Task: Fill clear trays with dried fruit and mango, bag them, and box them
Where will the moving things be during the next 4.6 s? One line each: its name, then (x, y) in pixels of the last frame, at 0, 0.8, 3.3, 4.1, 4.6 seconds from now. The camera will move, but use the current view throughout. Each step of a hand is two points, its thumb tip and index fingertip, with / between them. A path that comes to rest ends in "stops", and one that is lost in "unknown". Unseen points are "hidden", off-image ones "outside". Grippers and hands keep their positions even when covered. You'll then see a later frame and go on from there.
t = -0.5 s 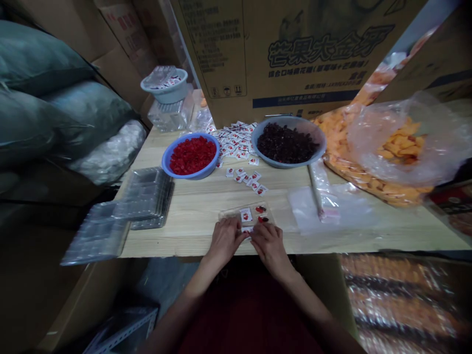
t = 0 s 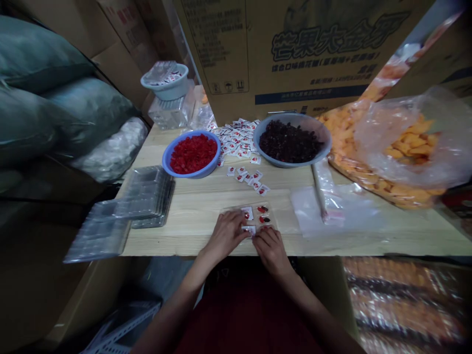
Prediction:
right hand: (255, 241)/(251, 241) (257, 243)/(251, 241) (404, 151)/(427, 136) (244, 216)/(239, 211) (238, 217)/(236, 209)

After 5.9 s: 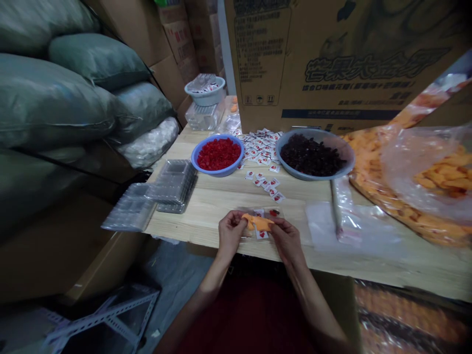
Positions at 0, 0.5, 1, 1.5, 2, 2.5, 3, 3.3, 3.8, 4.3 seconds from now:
orange mango piece: (249, 220) (248, 219) (243, 215) (262, 235) (256, 232) (243, 223) (233, 212) (244, 216) (239, 217) (240, 237)
orange mango piece: (263, 224) (268, 225) (273, 224) (269, 228) (269, 231) (272, 232) (297, 230) (283, 230) (239, 230) (240, 242)
left hand: (246, 219)/(246, 216) (247, 216)/(244, 216) (243, 213)/(241, 213) (265, 231)/(260, 225) (256, 231)/(261, 224) (244, 221)/(242, 215) (235, 212)/(230, 210) (244, 214)/(240, 218) (233, 212)/(235, 211) (246, 249)/(244, 236)
right hand: (269, 223)/(272, 222) (274, 224)/(276, 223) (277, 222)/(279, 221) (271, 225)/(269, 222) (269, 228)/(269, 229) (273, 228)/(273, 227) (296, 226)/(296, 226) (283, 228)/(282, 227) (243, 233)/(235, 230) (248, 241)/(245, 241)

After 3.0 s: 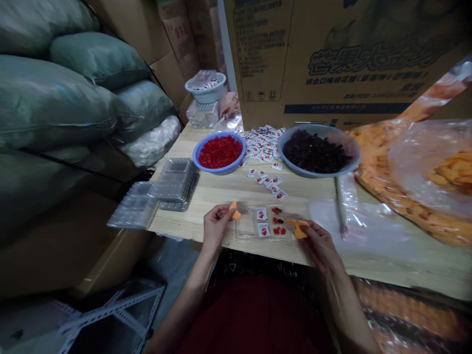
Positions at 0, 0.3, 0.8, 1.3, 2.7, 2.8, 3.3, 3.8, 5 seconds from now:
orange mango piece: (235, 210) (246, 215) (241, 215) (242, 236) (239, 220) stops
orange mango piece: (299, 229) (285, 229) (240, 229) (242, 241) (238, 229) stops
clear plastic tray lid: hidden hidden hidden hidden hidden hidden (175, 178) (174, 178) (237, 204)
left hand: (236, 211)/(232, 209) (246, 212)/(241, 217) (234, 211)/(237, 210) (248, 247)/(245, 235) (268, 230)/(274, 211) (262, 213)/(260, 195) (185, 178)/(183, 175) (184, 176)/(184, 180) (224, 207)/(229, 211)
right hand: (298, 225)/(299, 225) (285, 226)/(284, 225) (245, 231)/(237, 228) (249, 240)/(247, 240) (273, 215)/(269, 205) (271, 209)/(262, 203) (260, 249)/(259, 219) (266, 240)/(265, 214) (257, 211)/(259, 202)

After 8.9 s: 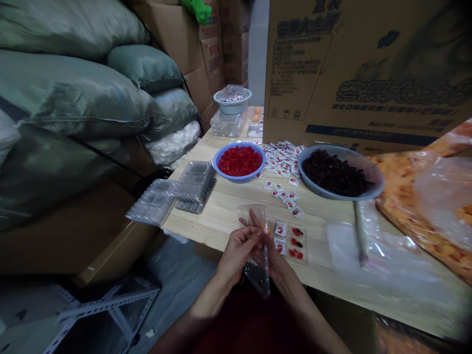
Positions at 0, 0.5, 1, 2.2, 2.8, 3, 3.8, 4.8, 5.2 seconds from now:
clear compartment tray: (282, 240) (282, 240) (282, 240) (282, 240) (280, 235) (278, 232) (284, 246) (274, 231) (271, 230)
orange mango piece: (263, 228) (263, 228) (263, 228) (263, 228) (263, 228) (263, 228) (262, 235) (253, 229) (250, 229)
orange mango piece: (261, 238) (261, 238) (261, 238) (261, 238) (261, 238) (261, 238) (262, 248) (256, 243) (254, 244)
small white and red sachet: (280, 247) (280, 247) (280, 247) (280, 247) (280, 247) (280, 247) (282, 259) (274, 243) (272, 243)
clear plastic tray lid: (256, 248) (255, 249) (256, 241) (289, 238) (280, 234) (278, 231) (284, 245) (273, 230) (271, 229)
clear plastic tray lid: hidden hidden (248, 233) (194, 182) (198, 179) stops
left hand: (264, 231)/(265, 238) (264, 231)/(265, 239) (255, 236)/(257, 238) (223, 169)/(222, 170) (260, 225)/(258, 214) (256, 224)/(253, 211) (270, 237)/(271, 232) (264, 235)/(261, 223) (260, 236)/(259, 225)
right hand: (262, 230)/(250, 215) (261, 231)/(249, 217) (255, 226)/(250, 221) (281, 239)/(287, 205) (299, 240)/(308, 224) (298, 233)/(303, 218) (311, 240)/(310, 227) (319, 261)/(318, 259) (320, 264)/(320, 262)

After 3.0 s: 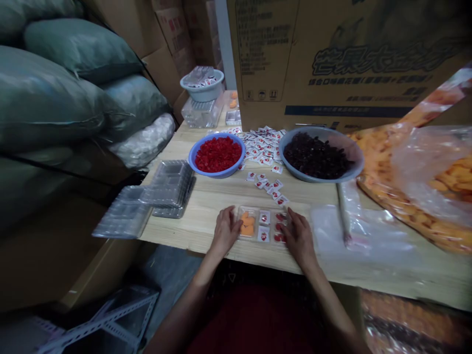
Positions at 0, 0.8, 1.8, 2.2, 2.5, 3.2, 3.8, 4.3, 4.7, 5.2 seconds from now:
clear compartment tray: (263, 226) (269, 243) (259, 228) (256, 227) (256, 229) (276, 235) (285, 255) (282, 244) (287, 244) (288, 248)
orange mango piece: (248, 220) (247, 233) (236, 228) (234, 228) (234, 228) (253, 232) (259, 247) (257, 238) (263, 238) (264, 239)
orange mango piece: (247, 230) (247, 246) (241, 242) (239, 242) (240, 243) (259, 245) (264, 265) (263, 256) (268, 256) (270, 256)
small white and red sachet: (264, 235) (269, 254) (262, 239) (259, 239) (259, 240) (279, 243) (285, 268) (284, 255) (289, 256) (291, 259)
clear plastic tray lid: (263, 225) (269, 241) (257, 227) (255, 226) (255, 228) (275, 233) (284, 253) (281, 242) (285, 242) (287, 246)
clear plastic sleeve bag: hidden hidden (351, 236) (351, 236) (344, 237) (323, 230) (318, 236) (314, 230) (316, 231) (311, 233)
left hand: (240, 221)/(236, 208) (253, 236)/(256, 229) (247, 235)/(245, 220) (244, 236)/(243, 223) (245, 240)/(243, 225) (264, 239)/(261, 226) (274, 259)/(267, 240) (271, 247)/(265, 233) (276, 249)/(269, 232) (279, 251)/(272, 233)
right hand: (283, 224)/(288, 208) (296, 233)/(295, 217) (306, 249)/(305, 248) (307, 252)/(307, 249) (310, 243)/(309, 248) (316, 241)/(318, 249) (316, 236)/(316, 245) (313, 240)/(309, 244) (314, 247)/(307, 241) (314, 236)/(310, 227)

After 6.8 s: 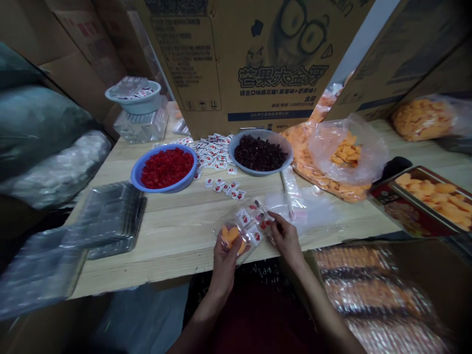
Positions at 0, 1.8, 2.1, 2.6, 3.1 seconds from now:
clear compartment tray: (247, 228) (255, 233) (254, 231) (243, 231) (231, 239)
orange mango piece: (230, 234) (236, 236) (236, 236) (226, 237) (212, 247)
orange mango piece: (240, 247) (246, 249) (246, 249) (237, 248) (222, 260)
small white and red sachet: (255, 236) (262, 240) (262, 238) (251, 238) (238, 248)
clear plastic tray lid: (247, 227) (255, 232) (254, 230) (243, 230) (231, 238)
clear plastic sleeve bag: (262, 215) (271, 219) (270, 219) (261, 216) (245, 227)
left hand: (241, 237)/(233, 226) (245, 238)/(244, 233) (247, 238)/(244, 232) (236, 240)/(231, 231) (222, 252)/(217, 240)
right hand: (274, 223)/(269, 214) (291, 231)/(288, 232) (285, 238)/(283, 242) (272, 225)/(274, 215) (249, 238)/(255, 228)

